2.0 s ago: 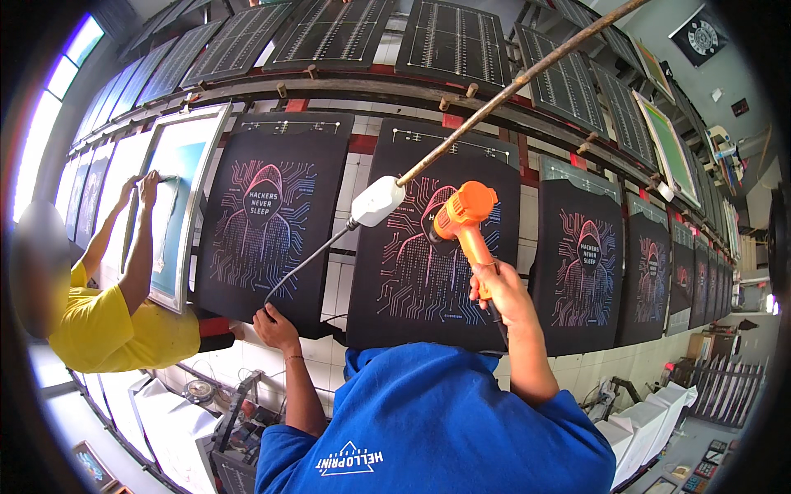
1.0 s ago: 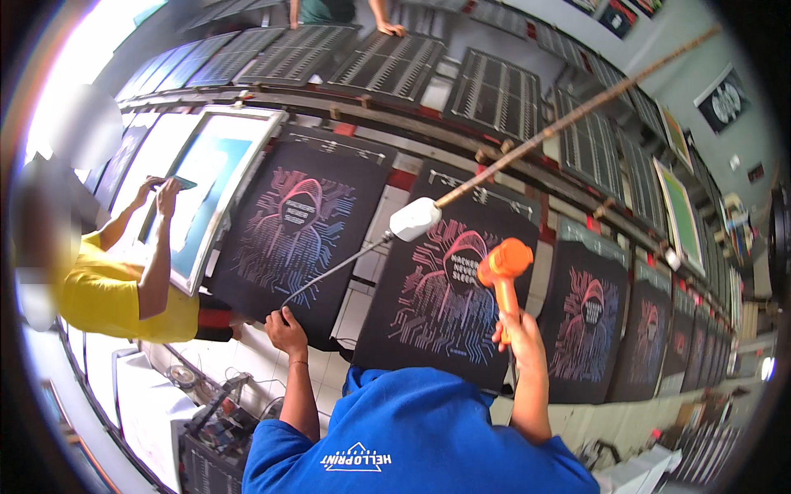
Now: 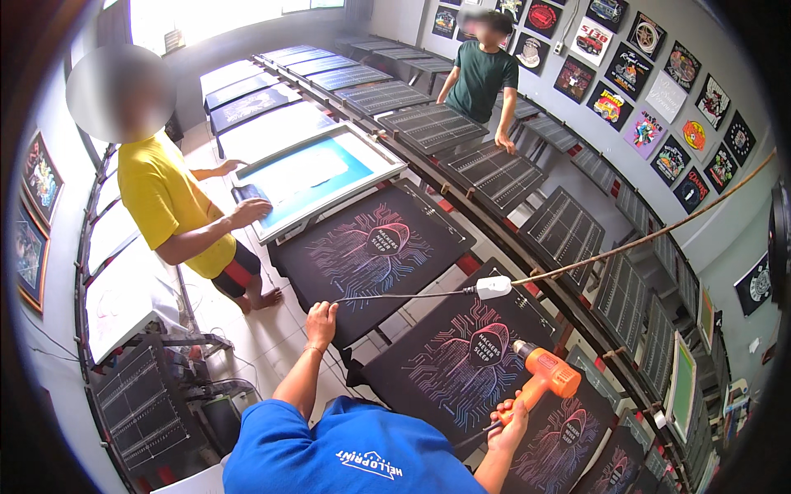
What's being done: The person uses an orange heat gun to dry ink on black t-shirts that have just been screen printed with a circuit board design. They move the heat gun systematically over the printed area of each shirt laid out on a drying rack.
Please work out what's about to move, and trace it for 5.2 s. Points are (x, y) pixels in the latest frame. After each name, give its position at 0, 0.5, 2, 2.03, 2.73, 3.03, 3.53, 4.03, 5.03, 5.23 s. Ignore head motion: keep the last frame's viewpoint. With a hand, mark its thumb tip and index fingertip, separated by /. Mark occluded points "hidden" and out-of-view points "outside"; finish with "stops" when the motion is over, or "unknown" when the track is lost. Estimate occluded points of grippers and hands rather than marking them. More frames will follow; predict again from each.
orange heat gun: (548, 373) (511, 391) (389, 224) (390, 219) (395, 200) (395, 203) (393, 200) (398, 205) (405, 219) (401, 216)
power cord with white socket: (492, 288) (492, 320) (377, 183) (370, 180) (337, 216) (351, 209) (347, 212) (340, 214) (335, 216) (346, 216)
left hand: (337, 305)/(330, 312) (326, 333)/(317, 342) (253, 212)/(250, 220) (253, 210)/(250, 218) (263, 206)/(259, 215) stops
right hand: (524, 401)/(521, 393) (485, 423)/(482, 410) (375, 249)/(370, 256) (376, 242)/(371, 250) (378, 221)/(375, 231) (377, 221)/(376, 230) (376, 219)/(375, 228) (377, 223)/(376, 233) (385, 238)/(384, 247) (381, 235)/(379, 245)

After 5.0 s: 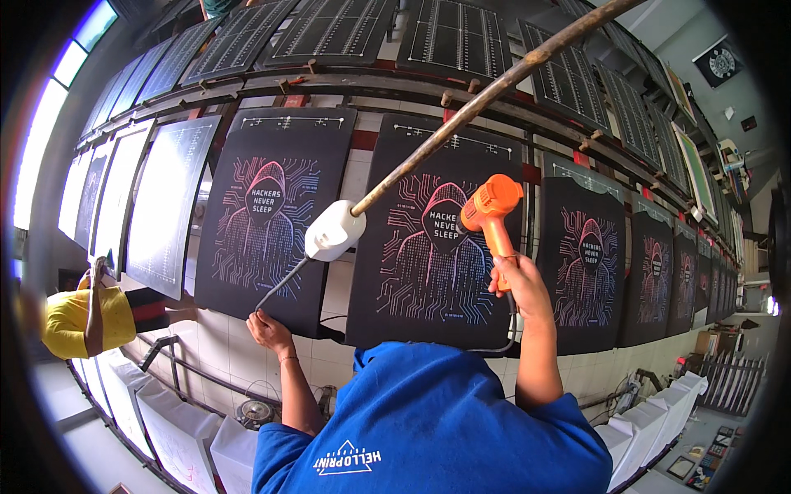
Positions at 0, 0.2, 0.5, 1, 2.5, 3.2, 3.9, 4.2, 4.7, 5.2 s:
orange heat gun: (491, 207) (486, 209) (475, 205) (459, 201) (474, 215) (477, 217) (464, 185) (486, 208) (334, 253) (227, 201)
power cord with white socket: (335, 230) (347, 218) (337, 221) (342, 212) (357, 217) (347, 210) (371, 194) (377, 192) (357, 187) (226, 146)
left hand: (259, 310)/(263, 318) (259, 310)/(264, 318) (259, 310)/(265, 319) (258, 310)/(264, 318) (259, 309)/(264, 317) (259, 309)/(265, 317) (263, 307)/(267, 315) (266, 305)/(268, 313) (210, 305)/(210, 312) (150, 273)/(153, 278)
right hand: (499, 257)/(494, 261) (495, 261)/(489, 265) (487, 256)/(483, 262) (474, 251)/(472, 257) (488, 266)/(485, 270) (490, 269)/(487, 273) (472, 232)/(468, 235) (488, 260)/(480, 253) (350, 319)/(348, 301) (233, 248)/(247, 249)

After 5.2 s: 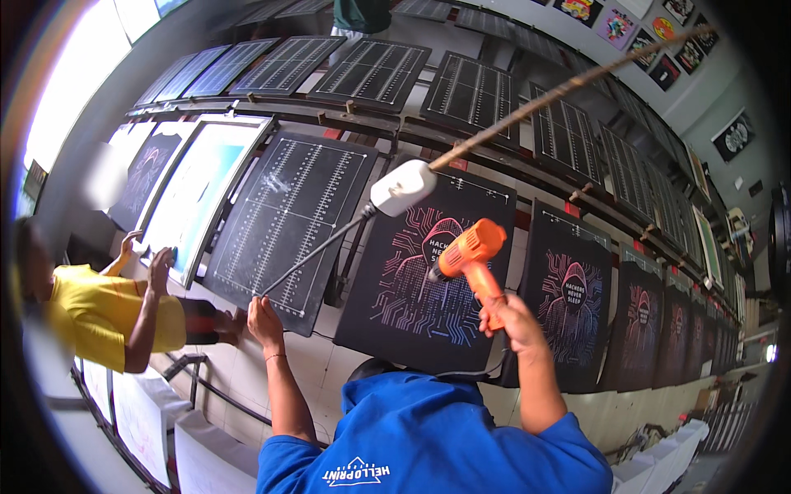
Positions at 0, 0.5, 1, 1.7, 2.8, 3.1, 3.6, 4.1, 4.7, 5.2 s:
orange heat gun: (472, 252) (465, 213) (459, 217) (460, 217) (478, 226) (481, 228) (481, 237) (471, 230) (453, 229) (458, 234)
power cord with white socket: (403, 186) (381, 207) (375, 224) (380, 236) (374, 232) (378, 224) (378, 225) (380, 224) stops
right hand: (488, 298)/(481, 299) (467, 250)/(461, 259) (463, 257)/(459, 264) (458, 256)/(454, 266) (476, 264)/(469, 271) (481, 266)/(476, 274) (479, 279)/(474, 284) (468, 271)/(465, 281) stops

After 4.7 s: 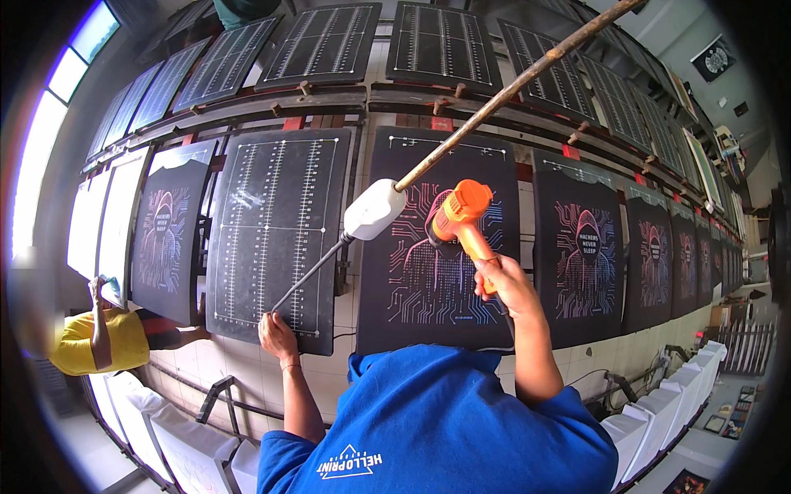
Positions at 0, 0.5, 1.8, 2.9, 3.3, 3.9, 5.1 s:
orange heat gun: (461, 214) (468, 217) (466, 217) (510, 264) (434, 299) (337, 348) (142, 271)
power cord with white socket: (374, 209) (377, 209) (384, 201) (407, 154) (460, 210) (469, 294) (120, 248)
left hand: (274, 312)/(274, 320) (274, 312)/(274, 318) (276, 310)/(275, 318) (274, 328)/(276, 337) (270, 399)/(272, 396) (278, 437)/(275, 439) (122, 364)/(124, 365)
right hand: (479, 260)/(477, 267) (484, 264)/(480, 271) (480, 267)/(478, 271) (525, 321)/(499, 295) (458, 335)/(435, 326) (367, 375)/(349, 365) (148, 307)/(154, 298)

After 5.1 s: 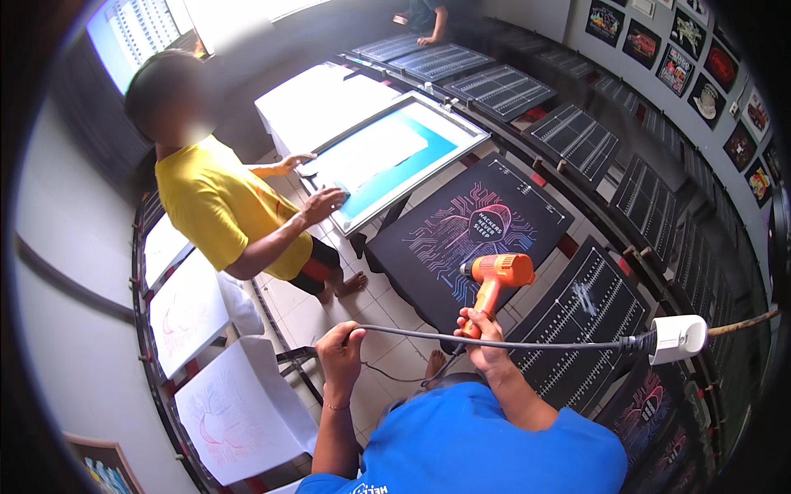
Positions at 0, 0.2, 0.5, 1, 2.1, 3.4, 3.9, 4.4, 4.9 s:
orange heat gun: (497, 274) (494, 238) (503, 193) (499, 177) (496, 186) (503, 200) (501, 192) (390, 109) (388, 105)
power cord with white socket: (676, 338) (662, 317) (645, 291) (642, 265) (633, 237) (637, 254) (606, 198) (465, 77) (426, 67)
left hand: (362, 325)/(357, 327) (353, 291)/(348, 296) (354, 265)/(348, 267) (378, 273)/(375, 269) (396, 259)/(392, 257) (391, 264)/(387, 260) (371, 230)/(366, 228) (322, 180)/(319, 179) (323, 168)/(321, 173)
right hand: (472, 311)/(473, 303) (465, 275)/(469, 269) (495, 221)/(492, 227) (498, 199)/(496, 213) (488, 213)/(488, 222) (497, 227)/(497, 237) (488, 215)/(489, 223) (389, 125)/(391, 135) (384, 120)/(386, 127)

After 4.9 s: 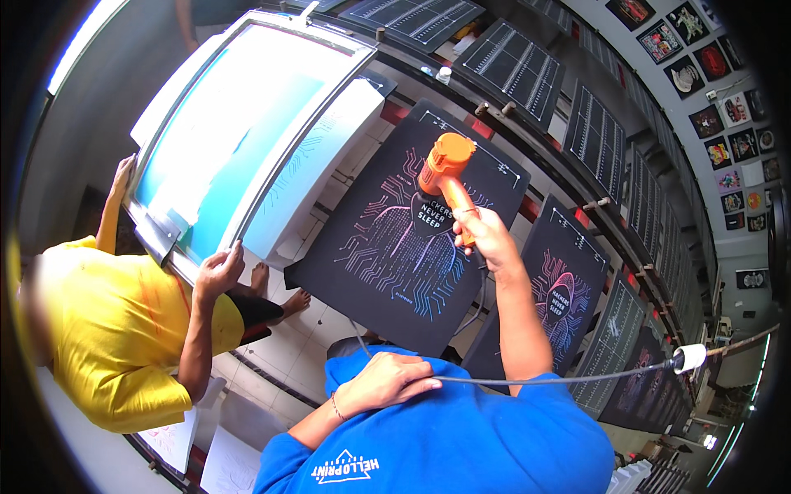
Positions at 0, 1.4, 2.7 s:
orange heat gun: (446, 168) (453, 188) (464, 210)
power cord with white socket: (690, 358) (692, 346) (689, 380)
left hand: (437, 388)/(423, 382) (444, 374)/(432, 368) (442, 403)/(431, 395)
right hand: (456, 212)/(455, 221) (466, 234)/(465, 242) (473, 255)/(467, 258)

